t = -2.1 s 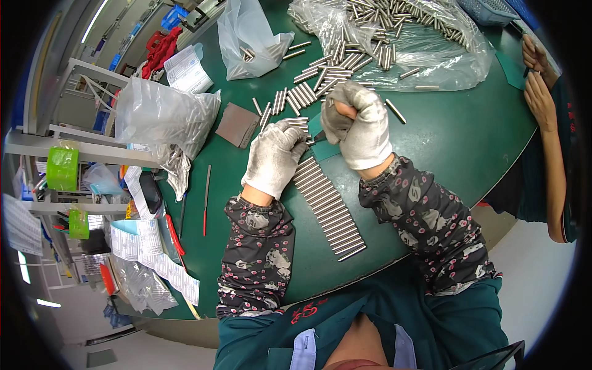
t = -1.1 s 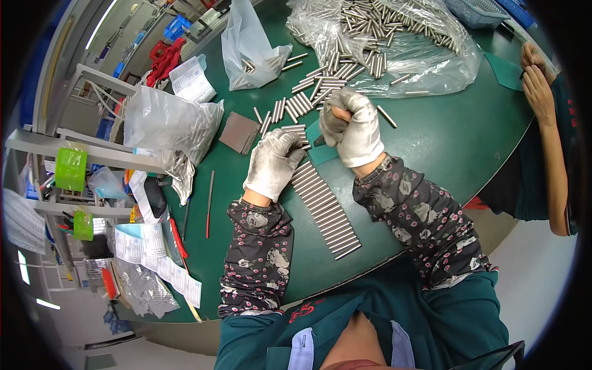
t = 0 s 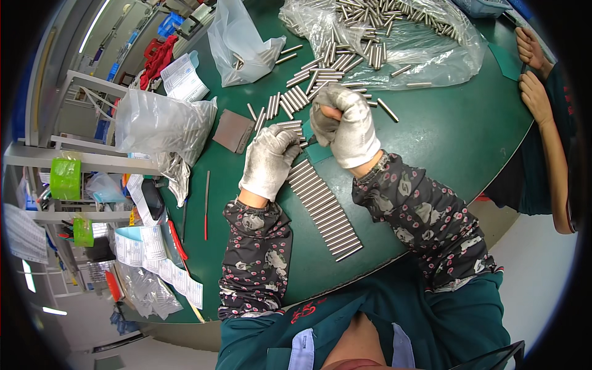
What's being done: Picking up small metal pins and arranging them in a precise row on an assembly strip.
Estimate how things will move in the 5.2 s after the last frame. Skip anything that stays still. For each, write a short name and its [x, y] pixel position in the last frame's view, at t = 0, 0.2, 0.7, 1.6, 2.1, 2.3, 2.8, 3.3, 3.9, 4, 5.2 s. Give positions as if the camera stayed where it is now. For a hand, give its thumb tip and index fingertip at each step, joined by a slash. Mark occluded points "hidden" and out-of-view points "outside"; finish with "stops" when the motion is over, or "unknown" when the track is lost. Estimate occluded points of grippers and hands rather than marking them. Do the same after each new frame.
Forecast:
steel pin: [298, 166] [298, 166] [298, 166] [298, 166] [299, 164] [302, 149] [302, 149] [303, 149] hidden hidden hidden
left hand: [298, 151]/[297, 138] [299, 152]/[298, 139] [299, 150]/[299, 140] [296, 151]/[295, 140] [293, 172]/[290, 162] [295, 155]/[293, 147] [296, 154]/[294, 146] [296, 154]/[294, 145] [300, 151]/[297, 142] [300, 150]/[297, 141] unknown
right hand: [332, 88]/[333, 119] [341, 82]/[338, 113] [339, 82]/[336, 114] [344, 79]/[341, 109] [342, 81]/[340, 111] [340, 81]/[339, 111] [337, 87]/[336, 117] [336, 86]/[336, 118] [299, 115]/[284, 124] [300, 118]/[284, 124] [339, 91]/[339, 122]

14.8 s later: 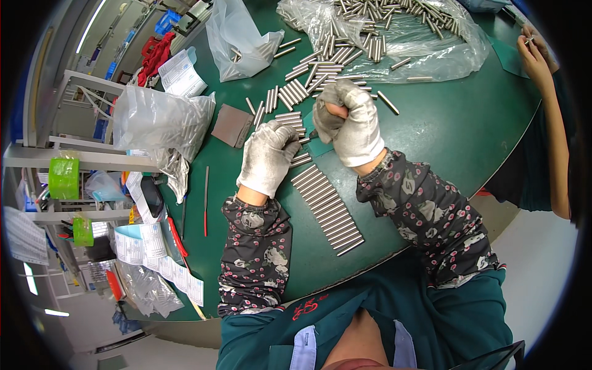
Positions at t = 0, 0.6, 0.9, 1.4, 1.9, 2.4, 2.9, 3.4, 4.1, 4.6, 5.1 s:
steel pin: [300, 157] [300, 157] [300, 157] [300, 157] [304, 147] stops
right hand: [344, 82]/[337, 113] [314, 99]/[307, 124] [325, 99]/[313, 119] [338, 77]/[340, 113] [338, 78]/[337, 114] [345, 80]/[343, 113] unknown

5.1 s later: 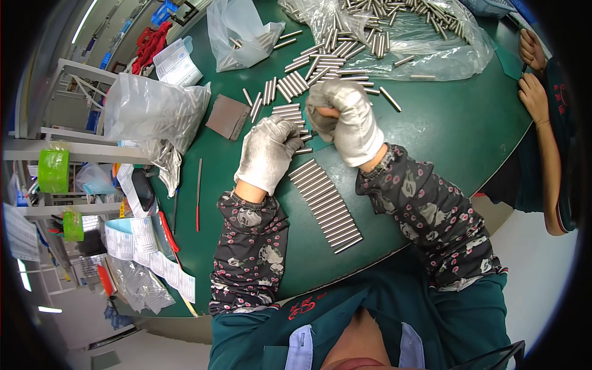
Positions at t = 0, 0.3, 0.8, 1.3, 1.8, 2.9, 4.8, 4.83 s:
steel pin: [302, 151] [302, 151] [302, 151] [302, 151] [302, 151] [303, 153] [303, 135] [303, 135]
right hand: [322, 90]/[319, 117] [335, 83]/[328, 113] [344, 75]/[341, 110] [346, 74]/[345, 109] [348, 74]/[344, 109] [346, 71]/[344, 107] [350, 74]/[344, 106] [349, 75]/[343, 107]

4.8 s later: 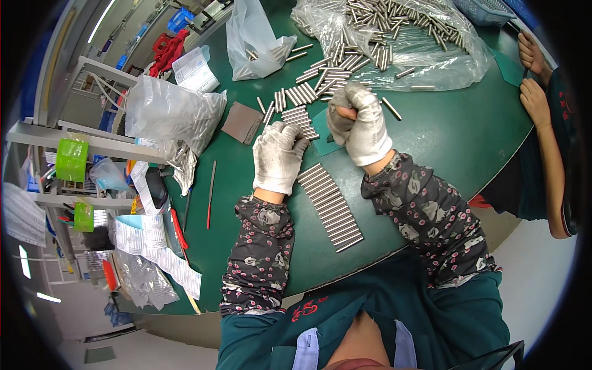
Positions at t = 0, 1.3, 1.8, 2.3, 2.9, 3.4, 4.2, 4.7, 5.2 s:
steel pin: [309, 170] [312, 147] [312, 146] [313, 145] [310, 140] stops
steel pin: [311, 174] [311, 174] [311, 174] [311, 174] [319, 153] [323, 146] stops
left hand: [302, 142]/[298, 134] [305, 152]/[303, 144] [305, 151]/[304, 143] [306, 150]/[304, 142] [303, 158]/[302, 149] [305, 154]/[303, 145] stops
right hand: [354, 84]/[349, 114] [350, 85]/[349, 116] [352, 85]/[348, 116] [339, 97]/[326, 119] [358, 85]/[352, 118] stops

